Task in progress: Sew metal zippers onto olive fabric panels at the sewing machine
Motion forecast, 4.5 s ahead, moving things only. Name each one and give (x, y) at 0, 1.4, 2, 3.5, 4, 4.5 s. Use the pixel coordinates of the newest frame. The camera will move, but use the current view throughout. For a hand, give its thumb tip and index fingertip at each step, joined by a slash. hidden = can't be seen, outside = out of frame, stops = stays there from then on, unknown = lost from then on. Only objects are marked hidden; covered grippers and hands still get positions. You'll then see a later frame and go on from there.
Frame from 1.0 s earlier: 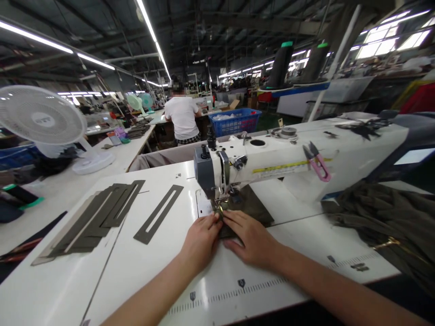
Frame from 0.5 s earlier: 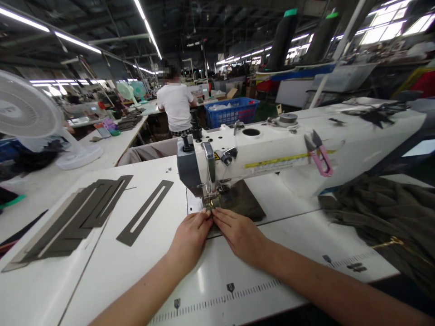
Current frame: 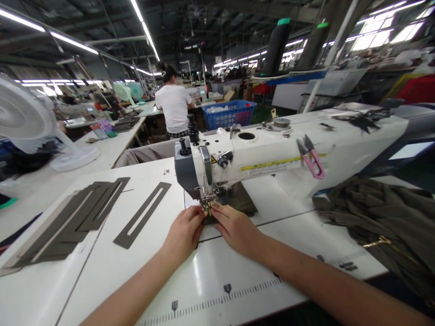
olive fabric panel with zipper: (235, 200) (231, 197) (232, 197) (237, 229) (241, 218) (242, 227)
left hand: (201, 222)/(208, 216) (201, 214)/(204, 214) (200, 214)/(204, 213) (206, 248)/(202, 256) (275, 259)/(277, 236) (201, 221)/(206, 214)
right hand: (217, 222)/(209, 211) (216, 210)/(211, 212) (215, 211)/(211, 213) unknown

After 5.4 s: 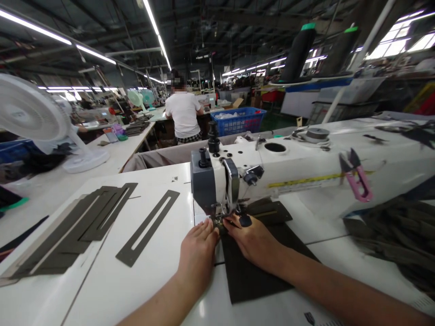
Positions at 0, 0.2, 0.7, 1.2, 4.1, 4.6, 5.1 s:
olive fabric panel with zipper: (262, 249) (260, 244) (258, 241) (259, 245) hidden hidden hidden
left hand: (216, 234)/(220, 233) (217, 229)/(219, 231) (219, 227)/(218, 228) (217, 230)/(219, 230) outside/(232, 294) outside (241, 322)/(245, 307)
right hand: (233, 228)/(222, 227) (232, 226)/(225, 229) (230, 224)/(221, 225) (230, 226)/(223, 227) (363, 324)/outside (250, 275)/(245, 269) (269, 267)/(271, 261)

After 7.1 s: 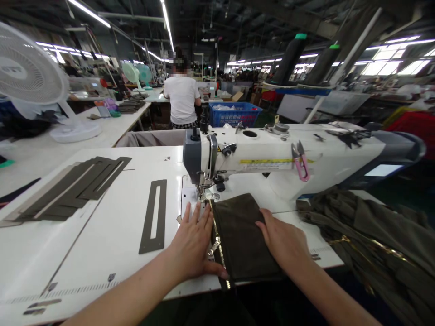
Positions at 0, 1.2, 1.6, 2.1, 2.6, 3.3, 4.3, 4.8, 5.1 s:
olive fabric panel with zipper: (241, 237) (240, 237) (236, 234) (234, 232) (237, 238) (236, 240) (236, 242) (231, 227) (232, 225)
olive slotted rectangular strip: (154, 215) (154, 215) (170, 252) (175, 256) (212, 248) (200, 257) (204, 254) (209, 236) (209, 238)
left hand: (231, 274)/(214, 212) (209, 311)/(222, 280) (159, 298)/(169, 247) (155, 251)/(173, 235) (191, 225)/(201, 219) (197, 224)/(203, 218) (196, 226)/(205, 220) (199, 213)/(205, 208) (199, 210)/(205, 205)
right hand: (262, 220)/(261, 212) (223, 226)/(216, 208) (218, 222)/(210, 205) (218, 220)/(210, 205) (212, 235)/(202, 216) (205, 224)/(199, 206) (213, 233)/(202, 212) (214, 221)/(204, 204) (213, 219)/(204, 204)

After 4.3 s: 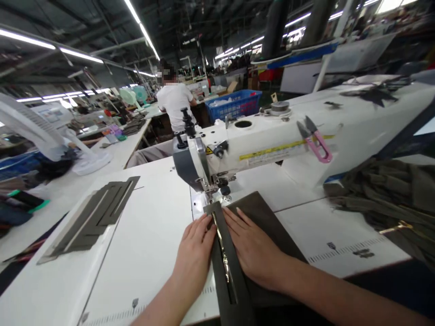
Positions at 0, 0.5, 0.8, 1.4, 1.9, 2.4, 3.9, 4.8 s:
olive fabric panel with zipper: (257, 249) (249, 232) (249, 229) (247, 227) (250, 228) (250, 227) (247, 220) (241, 202)
olive slotted rectangular strip: (226, 264) (226, 244) (227, 245) (226, 243) (227, 244) (228, 241) (221, 226) (216, 209)
left hand: (209, 237)/(218, 228) (210, 222)/(217, 215) (210, 219)/(216, 212) (211, 218)/(218, 211) (212, 217)/(216, 211) (213, 217)/(218, 212) (215, 239)/(222, 227) (210, 218)/(217, 210)
right hand: (229, 242)/(213, 220) (229, 227)/(215, 211) (228, 225)/(215, 210) (227, 225)/(215, 207) (228, 225)/(216, 208) (226, 224)/(214, 208) (231, 269)/(220, 263) (219, 233)/(213, 233)

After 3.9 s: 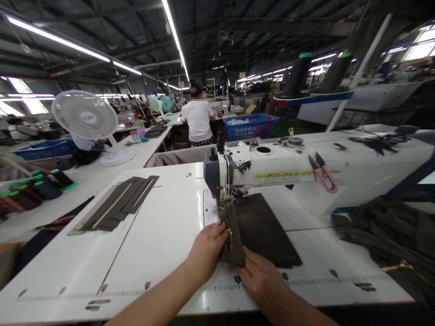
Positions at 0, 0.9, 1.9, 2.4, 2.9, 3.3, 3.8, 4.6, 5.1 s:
olive fabric panel with zipper: (257, 230) (252, 214) (251, 211) (252, 211) (251, 210) (254, 212) (248, 214) (253, 209) (254, 210)
olive slotted rectangular strip: (231, 232) (228, 215) (226, 208) (228, 213) (230, 209) (231, 209) (227, 217) (230, 209) (229, 211)
left hand: (225, 242)/(232, 233) (222, 222)/(229, 217) (215, 222)/(215, 228) (229, 232)/(232, 237) (228, 232)/(232, 234) (229, 234)/(233, 235) (224, 245)/(223, 231) (225, 232)/(230, 229) (223, 231)/(230, 231)
right hand: (239, 267)/(228, 262) (230, 237)/(223, 236) (234, 209)/(232, 212) (234, 208)/(231, 210) (236, 204)/(232, 206) (235, 201)/(235, 203) (237, 235)/(231, 229) (232, 232)/(226, 227) (234, 235)/(227, 231)

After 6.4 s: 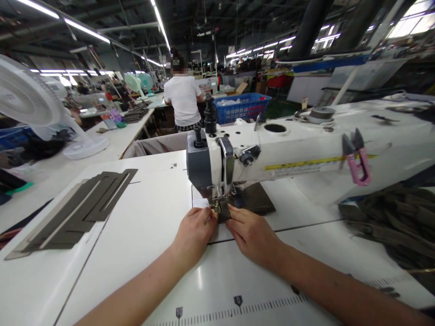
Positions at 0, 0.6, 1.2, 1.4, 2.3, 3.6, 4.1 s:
olive fabric panel with zipper: (249, 199) (248, 197) (249, 197) (249, 197) (263, 227) (257, 229) (252, 225)
olive slotted rectangular strip: (221, 205) (220, 204) (219, 204) (219, 205) (246, 205) (253, 228) (243, 206)
left hand: (216, 221)/(219, 219) (212, 216)/(217, 214) (212, 215)/(216, 215) (212, 214)/(215, 216) (225, 237)/(234, 240) (249, 269)/(257, 264) (297, 253)/(305, 233)
right hand: (229, 223)/(225, 227) (228, 216)/(224, 223) (228, 216)/(222, 221) (227, 216)/(218, 218) (246, 285)/(245, 284) unknown

